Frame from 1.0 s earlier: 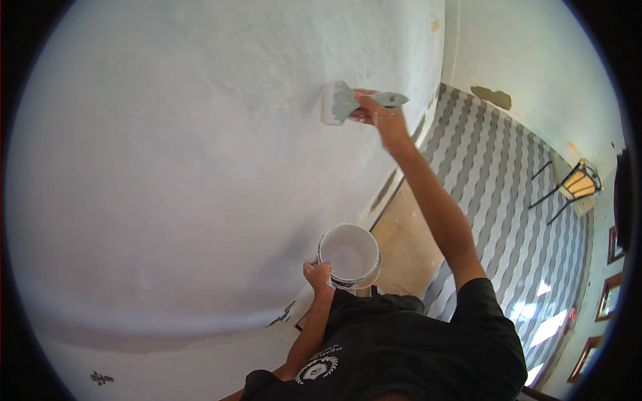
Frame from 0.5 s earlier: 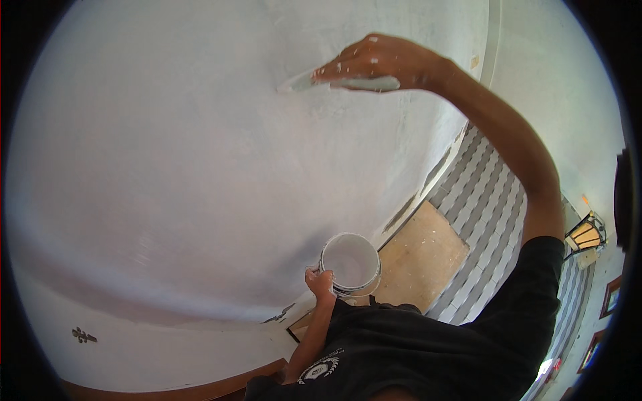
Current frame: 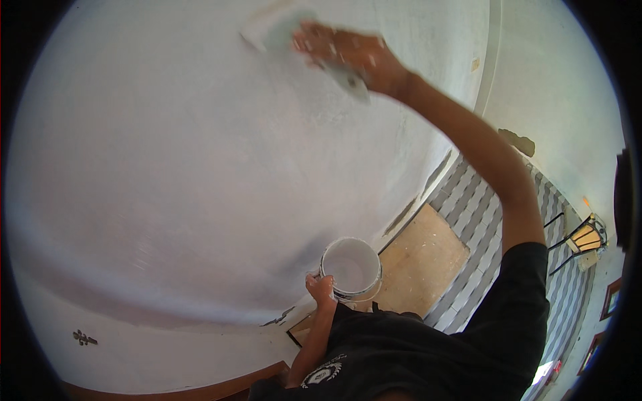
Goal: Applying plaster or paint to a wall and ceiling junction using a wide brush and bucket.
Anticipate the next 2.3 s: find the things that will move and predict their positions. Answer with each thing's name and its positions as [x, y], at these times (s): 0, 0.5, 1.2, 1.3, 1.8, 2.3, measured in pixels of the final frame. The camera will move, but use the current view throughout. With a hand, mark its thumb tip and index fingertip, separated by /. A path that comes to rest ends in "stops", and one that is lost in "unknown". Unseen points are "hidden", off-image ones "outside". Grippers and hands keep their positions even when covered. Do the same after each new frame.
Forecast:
wide paint brush with grey handle: [296, 38] [346, 156] outside outside [341, 119] [299, 24]
white paint bucket: [351, 268] [349, 271] [345, 269] [344, 270] [340, 274] [337, 274]
left hand: [330, 277]/[321, 274] [328, 279]/[318, 276] [326, 289]/[311, 289] stops
right hand: [324, 63]/[300, 44] [368, 161]/[347, 155] outside outside [350, 131]/[336, 124] [307, 26]/[302, 22]

